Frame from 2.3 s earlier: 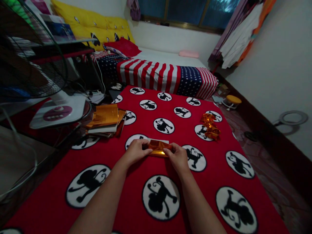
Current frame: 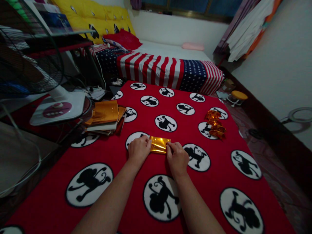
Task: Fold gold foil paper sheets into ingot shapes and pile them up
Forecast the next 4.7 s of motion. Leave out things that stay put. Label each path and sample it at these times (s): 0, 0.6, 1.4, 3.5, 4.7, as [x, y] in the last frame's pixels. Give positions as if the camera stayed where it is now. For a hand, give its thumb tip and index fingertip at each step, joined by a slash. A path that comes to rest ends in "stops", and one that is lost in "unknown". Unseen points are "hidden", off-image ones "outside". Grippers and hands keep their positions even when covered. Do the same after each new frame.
gold foil paper sheet: [160, 144] [160, 144] [159, 145] [161, 148] [165, 151]
left hand: [150, 140]/[148, 142] [150, 140]/[148, 142] [151, 140]/[147, 136] [156, 141]/[154, 143] [157, 145]/[156, 146]
right hand: [169, 145]/[167, 143] [169, 146]/[166, 143] [167, 144]/[171, 142] [170, 143]/[172, 149] [172, 147]/[174, 151]

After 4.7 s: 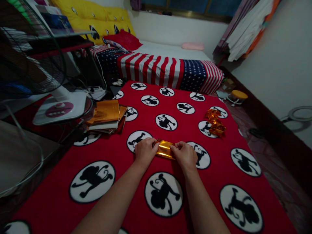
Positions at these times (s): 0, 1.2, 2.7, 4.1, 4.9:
gold foil paper sheet: [165, 150] [166, 147] [166, 146] [166, 142] [165, 136]
left hand: [158, 143]/[156, 144] [161, 145]/[163, 145] [162, 149]/[164, 145] [157, 145]/[153, 127] [165, 143]/[162, 147]
right hand: [172, 145]/[175, 149] [173, 144]/[173, 144] [154, 173]/[168, 150] [172, 143]/[174, 146] [164, 143]/[166, 147]

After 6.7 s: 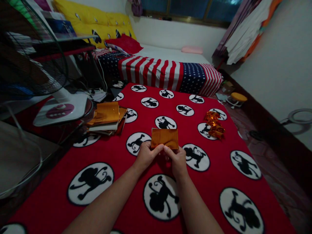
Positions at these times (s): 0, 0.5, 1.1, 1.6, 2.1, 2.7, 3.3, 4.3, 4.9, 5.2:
gold foil paper sheet: [164, 138] [159, 134] [160, 135] [158, 136] [166, 137] [166, 138] [162, 151] [171, 145] [164, 145] [166, 146]
left hand: [163, 145]/[160, 151] [158, 141]/[156, 147] [159, 142]/[156, 148] [163, 146]/[162, 143] [159, 143]/[157, 149] [153, 137]/[153, 132] [159, 142]/[157, 149] [162, 150]/[167, 147] [159, 149]/[163, 146] [160, 149]/[163, 146]
right hand: [165, 146]/[166, 151] [177, 142]/[177, 147] [183, 141]/[180, 145] [165, 145]/[166, 151] [172, 145]/[173, 151] [174, 145]/[174, 150] [167, 147]/[169, 148] [152, 151]/[164, 132] [156, 157]/[165, 141] [165, 151]/[181, 139]

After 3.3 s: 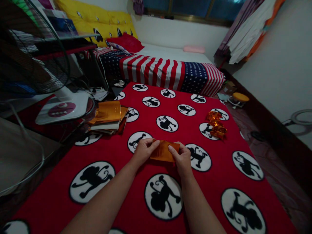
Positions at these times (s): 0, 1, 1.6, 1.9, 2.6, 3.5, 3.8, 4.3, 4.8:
gold foil paper sheet: [163, 151] [172, 145] [165, 145] [167, 145] [166, 144] [168, 145] [167, 146] [166, 156] [166, 151]
left hand: [160, 142]/[158, 148] [164, 150]/[169, 147] [161, 148]/[165, 146] [161, 149]/[165, 146] [181, 176]/[183, 147] [161, 155]/[158, 134] [158, 151]/[159, 143] [156, 158]/[161, 158] [158, 165]/[159, 162]
right hand: [169, 147]/[170, 148] [154, 151]/[166, 132] [157, 156]/[166, 140] [166, 150]/[183, 139] [162, 162]/[167, 145] [170, 149]/[181, 137] [175, 151]/[176, 145] [179, 164]/[173, 160] [176, 168]/[172, 166]

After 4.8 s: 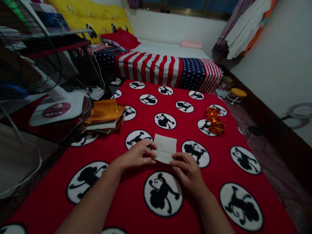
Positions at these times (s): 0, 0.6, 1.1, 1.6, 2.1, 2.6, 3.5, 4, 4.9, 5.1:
left hand: [156, 163]/[158, 160] [155, 155]/[155, 157] [154, 152]/[155, 156] [155, 153]/[153, 157] [155, 152]/[153, 156] [154, 151]/[153, 155] stops
right hand: [175, 166]/[170, 164] [173, 159]/[175, 162] [175, 158]/[177, 165] stops

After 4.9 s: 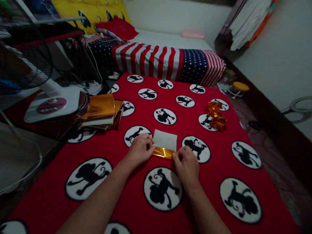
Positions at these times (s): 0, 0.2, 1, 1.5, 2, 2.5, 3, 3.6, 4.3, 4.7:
gold foil paper sheet: [164, 144] [164, 144] [163, 144] [165, 145] [164, 150] [165, 139] [164, 135] stops
left hand: [153, 147]/[151, 151] [153, 147]/[151, 149] [153, 148]/[151, 139] [153, 148]/[152, 140] [154, 144]/[151, 146] [154, 143]/[153, 134] [153, 140]/[154, 132] [154, 139]/[155, 139] [158, 139]/[156, 141] [161, 140]/[157, 141]
right hand: [177, 153]/[177, 159] [177, 153]/[177, 158] [176, 153]/[177, 152] [175, 154]/[177, 157] [174, 151]/[176, 153] [174, 147]/[178, 144] [174, 142]/[175, 137] [174, 143]/[170, 141] [173, 145]/[168, 142] [167, 141]/[168, 143]

